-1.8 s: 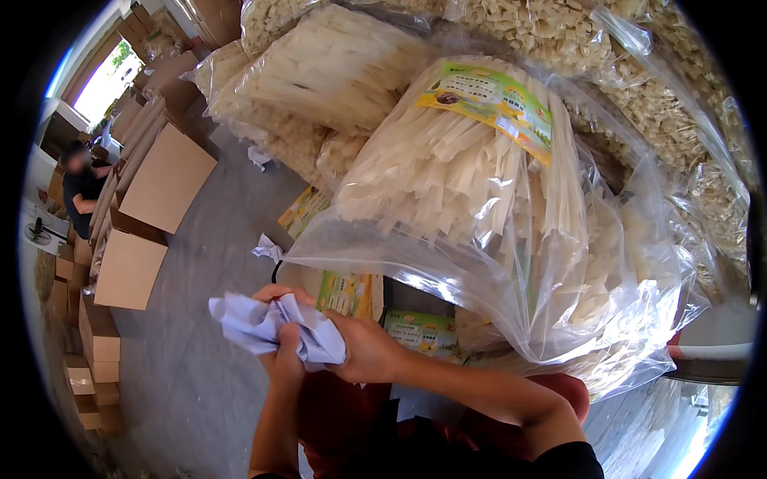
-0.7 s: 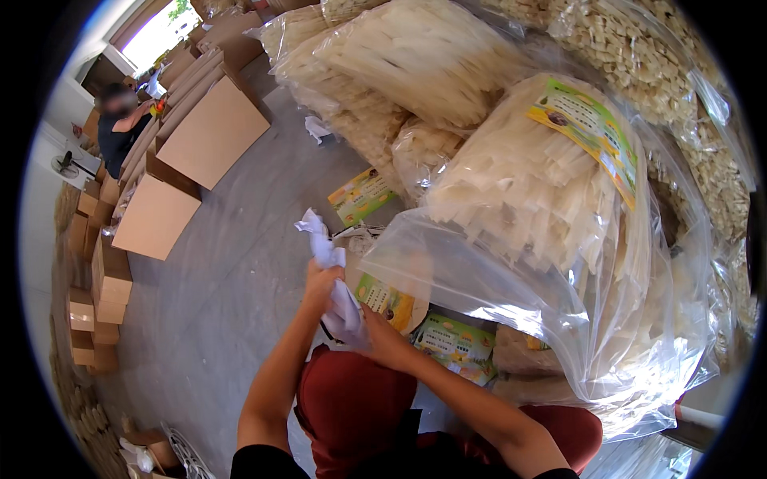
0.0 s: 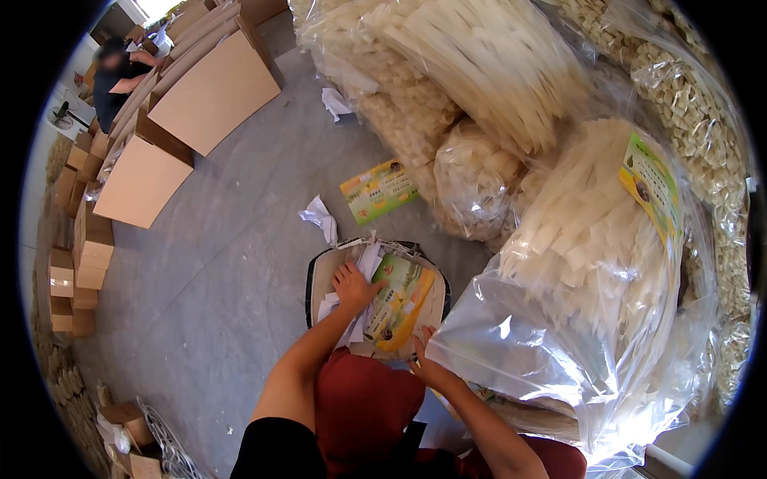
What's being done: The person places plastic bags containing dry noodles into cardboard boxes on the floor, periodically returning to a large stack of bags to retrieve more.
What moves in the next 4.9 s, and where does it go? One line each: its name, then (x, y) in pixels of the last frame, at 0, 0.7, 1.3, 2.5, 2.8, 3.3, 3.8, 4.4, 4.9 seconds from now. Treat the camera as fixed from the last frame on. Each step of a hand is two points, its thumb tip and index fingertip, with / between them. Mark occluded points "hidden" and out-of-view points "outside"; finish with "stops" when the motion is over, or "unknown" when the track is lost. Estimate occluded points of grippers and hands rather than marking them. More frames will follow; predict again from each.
small crumpled white paper: (319, 218) (305, 201) (334, 298) hidden hidden hidden hidden hidden hidden
labeled bag of long noodles: (587, 251) (587, 251) (587, 251) (587, 251) (587, 251) (587, 251) (587, 251) (582, 249) (712, 171)
bag of broken noodle pieces: (674, 388) (674, 388) (674, 388) (674, 388) (674, 388) (674, 388) (670, 374) (647, 365) hidden
clear bag of dry noodles: hidden hidden hidden (617, 447) (617, 447) (617, 447) (617, 447) (617, 447) (584, 472)
clear bag of dry noodles: hidden hidden hidden (667, 368) (667, 368) (667, 368) (667, 368) (648, 376) (608, 410)
left hand: (379, 280)/(350, 261) (324, 221)/(320, 223) (342, 313)/(337, 304) (595, 433)/(620, 434) (605, 407)/(613, 406) (626, 423)/(669, 384) (620, 413)/(633, 416) (596, 404)/(598, 402) unknown
right hand: (410, 363)/(416, 337) (434, 371)/(436, 352) (441, 375)/(447, 355) (637, 427)/(672, 420) (632, 423)/(676, 396) (634, 419)/(646, 408) (649, 416)/(693, 400) (640, 421)/(640, 422) (577, 468)/(573, 469)

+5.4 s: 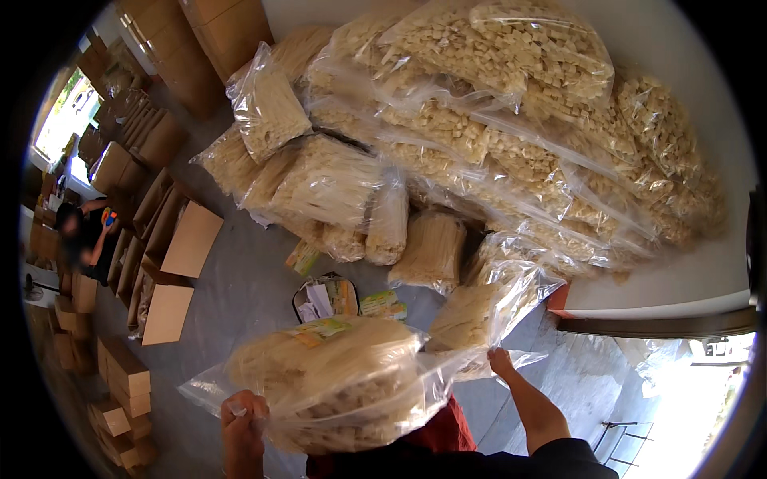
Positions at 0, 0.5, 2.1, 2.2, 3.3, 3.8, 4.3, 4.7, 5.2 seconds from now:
labeled bag of long noodles: (309, 357) (187, 426) (107, 452) (105, 451) (51, 340) (43, 296) (42, 263) (45, 245) (47, 226)
bag of broken noodle pieces: (350, 405) (239, 411) (139, 459) (136, 458) (67, 360) (52, 316) (48, 280) (50, 261) (53, 235)
clear bag of dry noodles: hidden hidden hidden hidden (49, 295) (44, 256) (51, 231) (54, 204) (58, 194)
clear bag of dry noodles: (470, 323) (421, 360) (97, 375) (95, 375) (47, 302) (42, 263) (47, 237) (50, 212) (55, 198)
left hand: (255, 407)/(254, 414) (229, 477)/outside outside (127, 478)/(127, 478) (59, 371)/(60, 371) (45, 322)/(46, 323) (42, 282)/(42, 282) (45, 262)/(45, 261) (47, 242)/(46, 241)
right hand: (488, 353)/(490, 357) (472, 354)/(476, 360) (73, 341)/(75, 342) (71, 341)/(73, 342) (47, 287)/(49, 288) (42, 245)/(45, 246) (50, 218)/(51, 220) (53, 195)/(55, 195) (58, 182)/(59, 182)

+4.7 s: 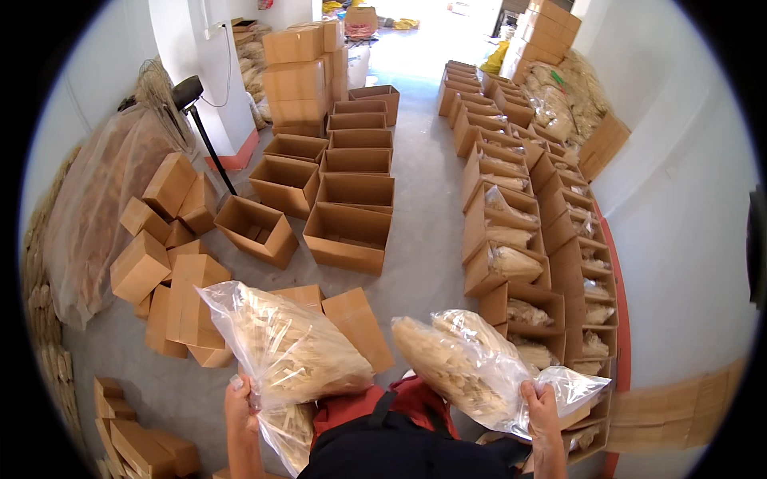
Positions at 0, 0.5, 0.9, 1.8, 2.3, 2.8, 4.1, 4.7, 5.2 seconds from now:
labeled bag of long noodles: (297, 347) (353, 297) (360, 279) (323, 254) (333, 244) (331, 228) (315, 184) (344, 160) (354, 148)
bag of broken noodle pieces: (288, 433) (379, 356) (395, 306) (350, 228) (359, 209) hidden hidden (364, 84) (372, 62)
clear bag of dry noodles: (470, 332) (465, 251) (429, 212) (339, 187) (326, 212) stops
clear bag of dry noodles: (453, 369) (466, 263) (436, 214) (340, 187) (371, 159) (365, 150) (347, 179) stops
left hand: (245, 374)/(249, 381) (313, 349)/(320, 354) (335, 331)/(341, 335) (325, 297)/(330, 299) (335, 279)/(340, 281) (336, 262)/(341, 264) (329, 204)/(335, 204) (382, 167)/(383, 166) (397, 149)/(393, 153)
right hand: (526, 382)/(525, 386) (518, 247)/(518, 253) (475, 178)/(476, 182) (384, 150)/(388, 153) (395, 123)/(398, 123) (386, 120)/(386, 119) (340, 184)/(338, 190) (356, 152)/(367, 140) (381, 121)/(387, 124)

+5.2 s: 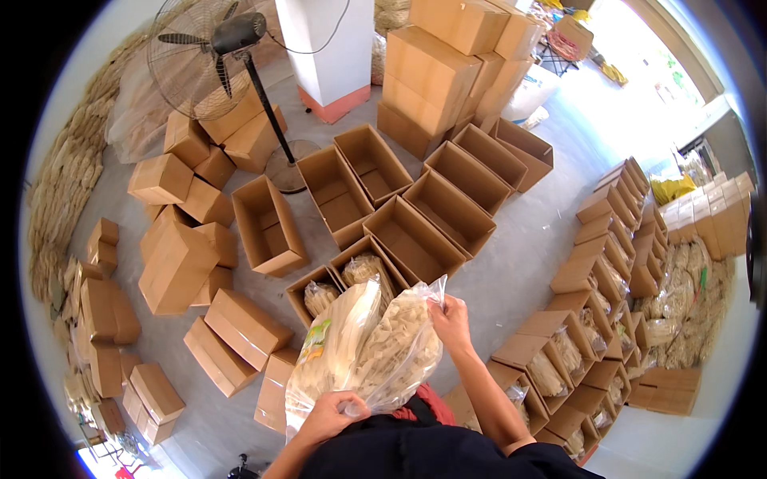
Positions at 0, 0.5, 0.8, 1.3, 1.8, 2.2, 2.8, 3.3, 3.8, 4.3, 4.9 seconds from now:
labeled bag of long noodles: (332, 347) (328, 353) (317, 369) (316, 360) (323, 359) (346, 342) (338, 331) (412, 328) (488, 303) (496, 196) (454, 207)
bag of broken noodle pieces: (401, 347) (436, 249) (437, 222) (404, 271) (434, 242) stops
left hand: (365, 414)/(362, 408) (303, 400)/(304, 387) (285, 407)/(285, 397) (282, 406)/(283, 399) (290, 400)/(290, 391) (303, 370)/(311, 363) (374, 332)/(400, 319) (280, 322)/(293, 286) (289, 450)/(292, 446) (321, 419)/(319, 416) (348, 430)/(350, 422)
right hand: (431, 301)/(434, 312) (472, 209)/(465, 209) (473, 214)/(468, 215) (449, 296)/(447, 285) (411, 353)/(412, 333) (344, 419)/(333, 368) (346, 380)/(356, 352) (443, 311)/(439, 311) (549, 255)/(543, 258) (530, 173)/(526, 174) (506, 229)/(502, 222)

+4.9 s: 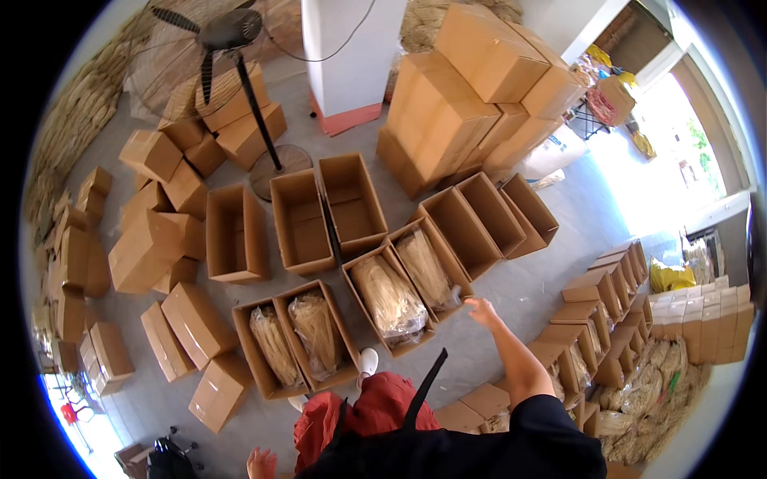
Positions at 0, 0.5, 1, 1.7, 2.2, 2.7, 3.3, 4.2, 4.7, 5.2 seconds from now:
left hand: (254, 456)/(259, 449) (279, 474)/(280, 469) outside outside outside outside (133, 459)/(136, 457) (118, 471)/(121, 471) (114, 443)/(116, 442) outside
right hand: (468, 312)/(467, 303) (410, 370)/(407, 364) (338, 389)/(338, 382) (229, 405)/(229, 401) (174, 405)/(176, 401) (111, 413)/(112, 412) (94, 360)/(96, 357) (78, 382)/(79, 382) (79, 424)/(80, 422) (84, 431)/(86, 430)

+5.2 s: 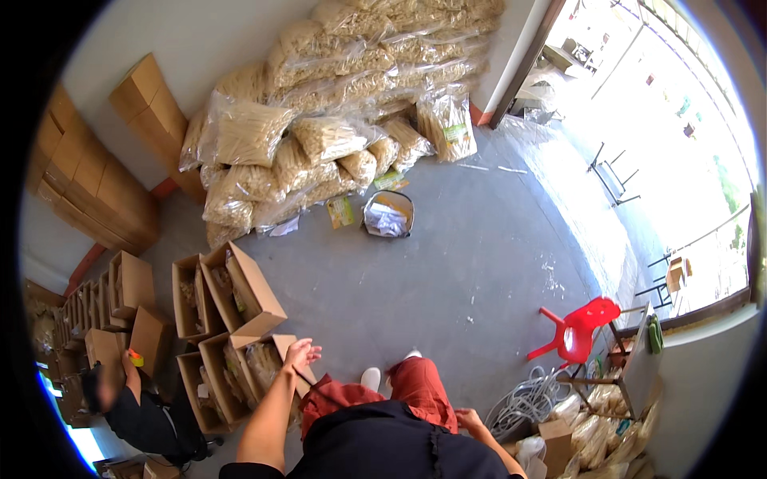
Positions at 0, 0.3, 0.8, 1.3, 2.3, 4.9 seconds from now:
green and yellow label: (392, 181) (392, 181) (392, 181) (392, 181) (392, 181) (410, 163)
left hand: (310, 343)/(314, 340) (326, 318)/(328, 317) (370, 300)/(369, 299) (382, 200)/(382, 203) (419, 171)/(417, 174) (404, 158)/(404, 160)
right hand: (455, 414)/(454, 412) (485, 361)/(483, 360) (492, 230)/(489, 231) (506, 209)/(505, 214) (429, 174)/(428, 176) (406, 158)/(404, 157)

